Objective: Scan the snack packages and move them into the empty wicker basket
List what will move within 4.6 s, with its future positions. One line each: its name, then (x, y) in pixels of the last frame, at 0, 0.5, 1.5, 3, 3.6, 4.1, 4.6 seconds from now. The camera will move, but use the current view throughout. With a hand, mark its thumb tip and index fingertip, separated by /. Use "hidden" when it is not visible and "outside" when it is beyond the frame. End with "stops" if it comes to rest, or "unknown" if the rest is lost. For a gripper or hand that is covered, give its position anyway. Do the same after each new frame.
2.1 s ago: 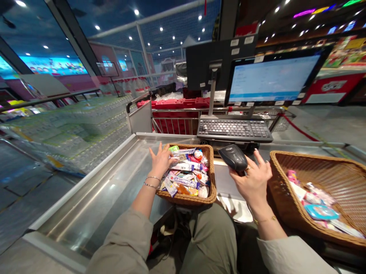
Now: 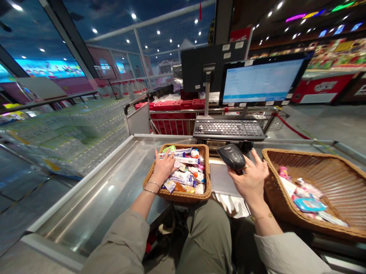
black barcode scanner: (232, 157) (226, 159) (227, 161) (244, 161) (288, 162) (355, 175) outside
small pink and yellow snack pack: (179, 166) (190, 163) (208, 149) (221, 148) (250, 152) (282, 164) (303, 189)
left hand: (177, 167)/(177, 162) (189, 158)/(188, 150) (203, 153)/(200, 143) (216, 153)/(212, 141) (239, 156)/(241, 142) (267, 164)/(272, 151) (298, 176)/(306, 160)
right hand: (228, 166)/(232, 160) (226, 168)/(229, 164) (229, 170)/(229, 169) (244, 171)/(245, 165) (279, 171)/(286, 169) (333, 181)/(345, 187) (362, 191)/outside

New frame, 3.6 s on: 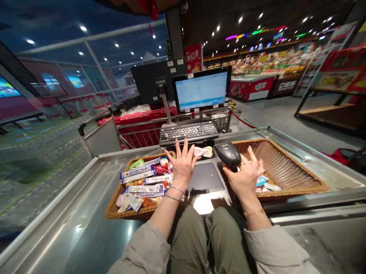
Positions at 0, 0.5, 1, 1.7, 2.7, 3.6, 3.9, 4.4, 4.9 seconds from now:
black barcode scanner: (228, 155) (266, 154) (285, 158) (247, 154) (186, 161) (178, 170) stops
small pink and yellow snack pack: (203, 152) (227, 157) (244, 172) hidden hidden hidden hidden hidden hidden
long white and blue snack stick: (157, 180) (157, 180) (157, 180) (157, 180) (157, 180) (157, 170) (160, 163) stops
left hand: (196, 157)/(195, 145) (218, 159)/(219, 148) (239, 163)/(241, 149) (203, 167)/(202, 155) (160, 183)/(161, 173) (155, 175)/(154, 171) (157, 169)/(157, 164) unknown
right hand: (223, 163)/(228, 160) (256, 162)/(263, 164) (272, 164)/(281, 165) (239, 161)/(246, 164) (186, 169)/(187, 165) (181, 177)/(180, 174) stops

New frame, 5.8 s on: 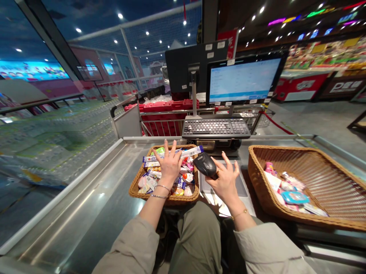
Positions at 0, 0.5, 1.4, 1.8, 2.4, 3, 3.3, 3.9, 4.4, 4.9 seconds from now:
black barcode scanner: (206, 165) (224, 157) (308, 162) (351, 173) (335, 171) (275, 158) (246, 155) (218, 158) stops
long white and blue snack stick: (190, 152) (206, 147) (286, 158) (339, 178) (339, 178) hidden hidden hidden hidden hidden
left hand: (183, 158)/(183, 153) (193, 152)/(194, 147) (243, 157)/(244, 151) (260, 161)/(270, 158) (253, 164)/(262, 152) (212, 166)/(213, 151) (190, 163)/(191, 150) (166, 179)/(171, 170) (163, 183)/(166, 178) (168, 177)/(170, 173)
right hand: (209, 173)/(207, 171) (225, 166)/(225, 162) (295, 171)/(303, 172) (329, 179)/(339, 185) (317, 178)/(326, 182) (266, 166)/(274, 167) (241, 164)/(247, 164) (216, 167)/(219, 164) (213, 168)/(216, 166) (214, 168)/(218, 166)

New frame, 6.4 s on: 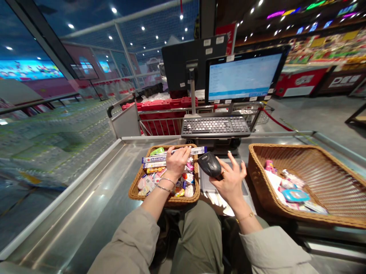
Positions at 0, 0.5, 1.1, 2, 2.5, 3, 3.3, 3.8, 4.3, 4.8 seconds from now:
black barcode scanner: (210, 165) (210, 165) (222, 163) (284, 164) (335, 175) (346, 178) (332, 176) (329, 178) (336, 180) (330, 177)
long white and blue snack stick: (193, 151) (195, 150) (204, 147) (242, 153) (272, 173) (245, 184) (231, 170) (225, 168) (245, 152) (276, 181)
left hand: (187, 153)/(193, 148) (188, 152)/(194, 147) (194, 151)/(201, 144) (233, 152)/(240, 148) (261, 163)/(272, 163) (253, 160)/(260, 150) (232, 168)/(235, 160) (236, 177)/(237, 177) (247, 161)/(258, 158) (261, 178)/(265, 161)
right hand: (213, 173)/(213, 172) (214, 173)/(214, 171) (224, 172)/(224, 168) (274, 173)/(283, 171) (319, 181)/(329, 183) (329, 186)/(341, 187) (319, 184)/(329, 183) (315, 185)/(324, 185) (321, 187)/(329, 188) (317, 185)/(326, 186)

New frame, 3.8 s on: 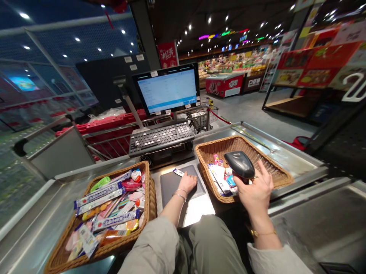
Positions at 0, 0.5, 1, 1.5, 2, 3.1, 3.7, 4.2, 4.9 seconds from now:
black barcode scanner: (240, 164) (243, 165) (239, 164) (194, 161) (168, 167) (166, 171) (160, 176) stops
long white and blue snack stick: (184, 176) (189, 159) (213, 178) hidden hidden hidden hidden hidden hidden
long white and blue snack stick: (97, 196) (97, 196) (97, 196) (97, 196) (97, 196) (108, 187) (137, 175) (143, 169) (146, 167)
left hand: (194, 181)/(196, 180) (192, 166)/(199, 160) (204, 179)/(203, 162) (151, 188)/(149, 172) (107, 205)/(106, 196) (107, 204)/(107, 199) (128, 181)/(134, 174) (133, 177)/(139, 169) (139, 174)/(141, 167)
right hand: (234, 174)/(239, 171) (237, 174)/(242, 173) (233, 174)/(239, 172) (192, 170)/(197, 168) (167, 177)/(172, 175) (165, 181)/(169, 177) (163, 186)/(163, 181) (162, 187)/(162, 185) (163, 187)/(162, 183)

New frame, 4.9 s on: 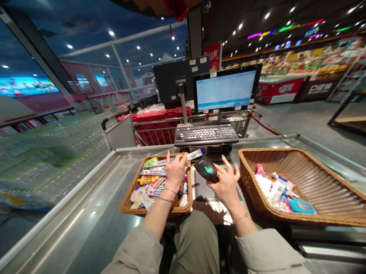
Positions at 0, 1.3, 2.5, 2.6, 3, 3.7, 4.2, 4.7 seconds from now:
black barcode scanner: (206, 169) (269, 165) (336, 180) (343, 181) (303, 169) (237, 160) (218, 160) (218, 162)
long white and blue snack stick: (193, 155) (224, 157) (268, 189) (268, 189) (268, 189) hidden hidden hidden
left hand: (188, 160)/(188, 154) (217, 158)/(220, 153) (262, 173)/(272, 167) (257, 172)/(266, 166) (234, 174)/(241, 164) (176, 173)/(179, 162) (156, 179)/(157, 171) (154, 179)/(158, 177)
right hand: (209, 177)/(208, 174) (262, 174)/(268, 171) unknown

